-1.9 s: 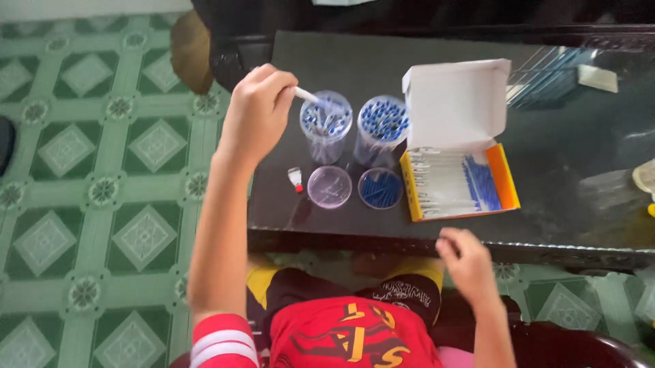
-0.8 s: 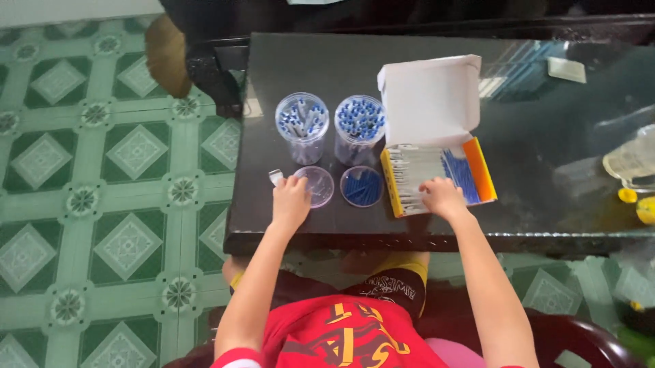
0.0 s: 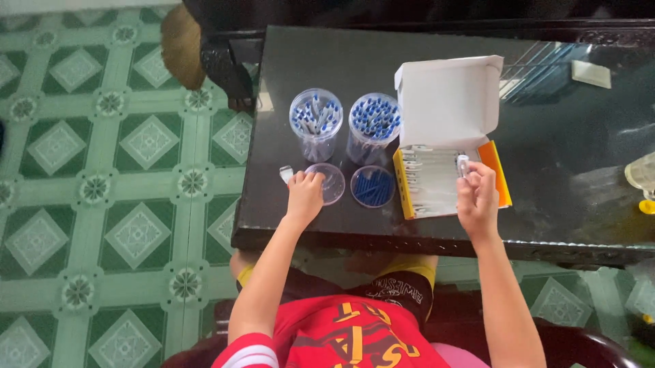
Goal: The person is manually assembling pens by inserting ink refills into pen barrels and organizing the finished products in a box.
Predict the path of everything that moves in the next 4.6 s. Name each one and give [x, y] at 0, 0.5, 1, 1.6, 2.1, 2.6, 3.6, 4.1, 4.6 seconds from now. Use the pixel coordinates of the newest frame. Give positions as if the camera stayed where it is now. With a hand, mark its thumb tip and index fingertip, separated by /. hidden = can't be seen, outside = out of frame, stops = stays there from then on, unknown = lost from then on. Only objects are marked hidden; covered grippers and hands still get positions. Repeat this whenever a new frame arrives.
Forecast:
clear and white pen barrel: [464, 168] [380, 230] [374, 235] [381, 243] [380, 257] [387, 281] [376, 270] stops
blue ink refill: hidden hidden hidden hidden hidden hidden [494, 168] [420, 255] [422, 245]
left hand: [319, 186]/[324, 178] [356, 204]/[357, 198] [369, 216]/[370, 211] [378, 229]/[383, 225] [374, 239]/[379, 241] [385, 246]/[389, 249] [390, 246]/[393, 249] [390, 258]/[390, 241] [389, 264]/[389, 241]
right hand: [462, 179]/[467, 165] [381, 235]/[370, 219] [376, 234]/[369, 223] [377, 239]/[369, 239] [384, 250]/[377, 255] [463, 192]/[461, 187] [493, 178]/[495, 171] [415, 251]/[406, 260] [417, 239]/[405, 254]

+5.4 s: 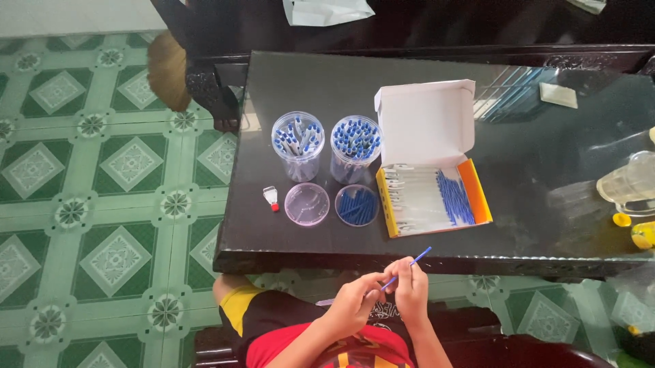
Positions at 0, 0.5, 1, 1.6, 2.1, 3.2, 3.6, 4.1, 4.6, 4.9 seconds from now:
clear and white pen barrel: [346, 296] [348, 292] [326, 272] [320, 269] [323, 261] [309, 266] [317, 270] [314, 266] [303, 263] [300, 268]
blue ink refill: [406, 268] [399, 265] [338, 236] [325, 236] [339, 228] [361, 224] [375, 238] [375, 244] [372, 253] [370, 257]
short blue pen plunger: hidden hidden hidden hidden [369, 190] [397, 224] [412, 220] [399, 237] [390, 252] [388, 257]
left hand: [378, 293]/[386, 279] [377, 279]/[383, 271] [333, 258]/[340, 251] [322, 258]/[329, 250] [329, 250]/[337, 244] [341, 238]/[350, 236] [348, 249]/[360, 248] [350, 251]/[362, 249] [350, 257]/[362, 255] [347, 261]/[359, 251]
right hand: [404, 259]/[393, 276] [390, 262]/[383, 248] [362, 203]/[358, 190] [361, 207]/[360, 200] [364, 199]/[362, 193] [415, 228]/[392, 214] [418, 215]/[405, 213] [404, 241]/[390, 233] [393, 254]/[384, 258] [391, 257]/[387, 266]

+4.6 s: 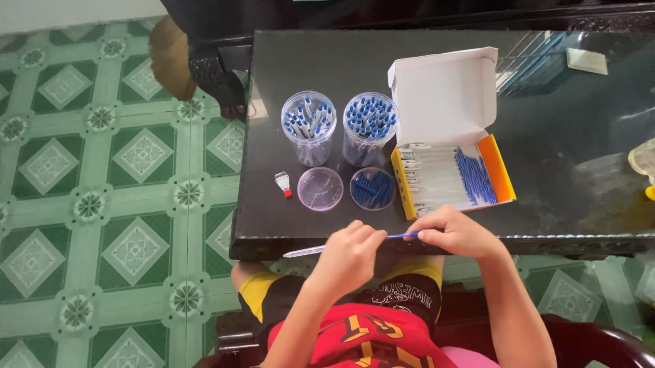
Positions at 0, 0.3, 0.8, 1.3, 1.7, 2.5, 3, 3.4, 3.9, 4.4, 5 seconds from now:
clear and white pen barrel: [323, 248] [321, 254] [339, 280] hidden hidden [276, 89] [305, 118] hidden hidden hidden hidden
clear and white pen barrel: hidden hidden hidden hidden hidden hidden [437, 194] [492, 181] [412, 212] [372, 220] [359, 224]
left hand: [373, 240]/[384, 238] [369, 244]/[382, 234] [384, 275]/[388, 270] [394, 265]/[397, 263] [321, 176]/[325, 186] [276, 71]/[266, 68] [310, 110]/[303, 121] [311, 180]/[312, 184] [318, 193]/[316, 192] [314, 188]/[317, 185] [352, 215]/[354, 212]
right hand: [417, 236]/[407, 241] [414, 239]/[410, 248] [384, 239]/[368, 226] [417, 235]/[380, 212] [440, 188]/[446, 179] [436, 195]/[438, 191] [442, 196]/[448, 192] [476, 186]/[478, 173] [406, 216]/[394, 211] [371, 224]/[362, 219] [353, 225]/[346, 217]

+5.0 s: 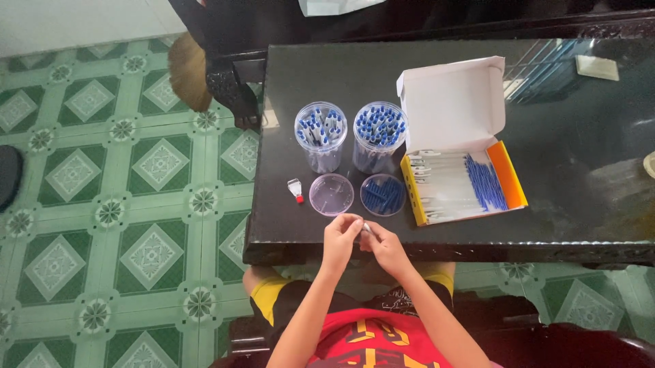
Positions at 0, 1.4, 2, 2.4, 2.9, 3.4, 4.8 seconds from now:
clear and white pen barrel: [368, 230] [385, 258] [389, 258] [395, 259] [402, 281] [373, 273] [378, 247]
left hand: [361, 221]/[363, 218] [383, 244]/[386, 242] [383, 249]/[389, 251] [390, 249]/[396, 250] [397, 251]/[404, 247] [367, 237]/[375, 238] [385, 238]/[392, 239]
right hand: [362, 230]/[355, 222] [376, 262]/[371, 259] [381, 260]/[373, 256] [384, 260]/[380, 258] [390, 262]/[383, 249] [485, 180]/[489, 182] [467, 192]/[462, 185]

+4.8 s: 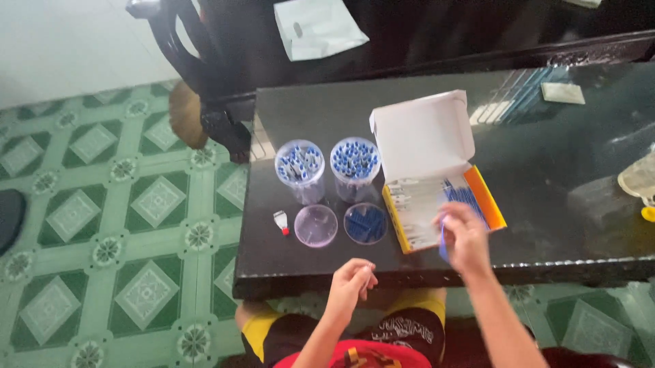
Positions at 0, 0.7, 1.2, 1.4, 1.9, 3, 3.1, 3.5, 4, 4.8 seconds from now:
clear and white pen barrel: [362, 278] [359, 275] [353, 284] [352, 292] [328, 292] [341, 294] [340, 294] [338, 294] [336, 294] [314, 316]
blue ink refill: [443, 237] [411, 251] [389, 259] [382, 262] [342, 262] [361, 267] [360, 267] [361, 268] [359, 269] [360, 274]
left hand: [368, 269]/[375, 270] [369, 271]/[376, 263] [372, 278]/[374, 271] [372, 283]/[376, 279] [334, 281]/[341, 281] [348, 284]/[355, 286] [347, 285]/[354, 286] [346, 287]/[352, 290] [344, 288]/[350, 289] [343, 291]/[346, 291]
right hand: [445, 220]/[438, 213] [398, 252]/[385, 257] [371, 266]/[366, 265] [366, 276]/[358, 270] [357, 224]/[358, 215] [375, 243]/[373, 230] [376, 245]/[375, 224] stops

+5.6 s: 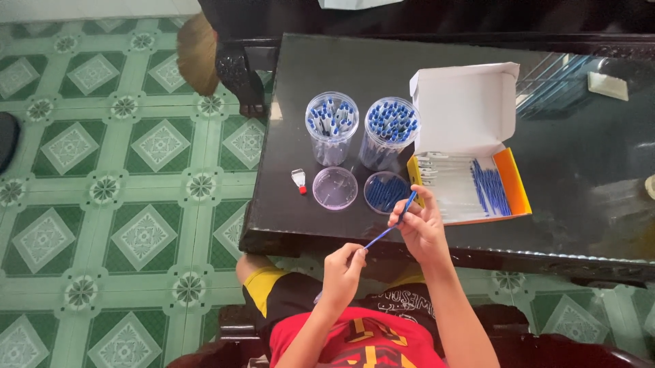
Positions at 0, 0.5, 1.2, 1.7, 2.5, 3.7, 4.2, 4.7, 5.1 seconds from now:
clear and white pen barrel: [350, 260] [354, 260] [363, 262] [364, 266] [353, 269] [398, 228] [415, 232] [415, 238] [416, 242]
short blue pen plunger: [407, 206] [407, 206] [383, 229] [380, 243] hidden hidden hidden hidden hidden
left hand: [361, 251]/[367, 255] [363, 253]/[370, 260] [365, 259]/[373, 254] [370, 255]/[367, 260] [357, 255]/[359, 263] [374, 240]/[382, 245] [389, 245]/[398, 249] [388, 250]/[390, 254] [388, 253]/[391, 255]
right hand: [405, 213]/[413, 187] [404, 212]/[413, 188] [385, 221]/[384, 217] [387, 229]/[388, 225] [364, 261]/[354, 257] [426, 216]/[423, 211] [449, 223]/[444, 219] [453, 227]/[444, 229] [454, 229]/[448, 235]

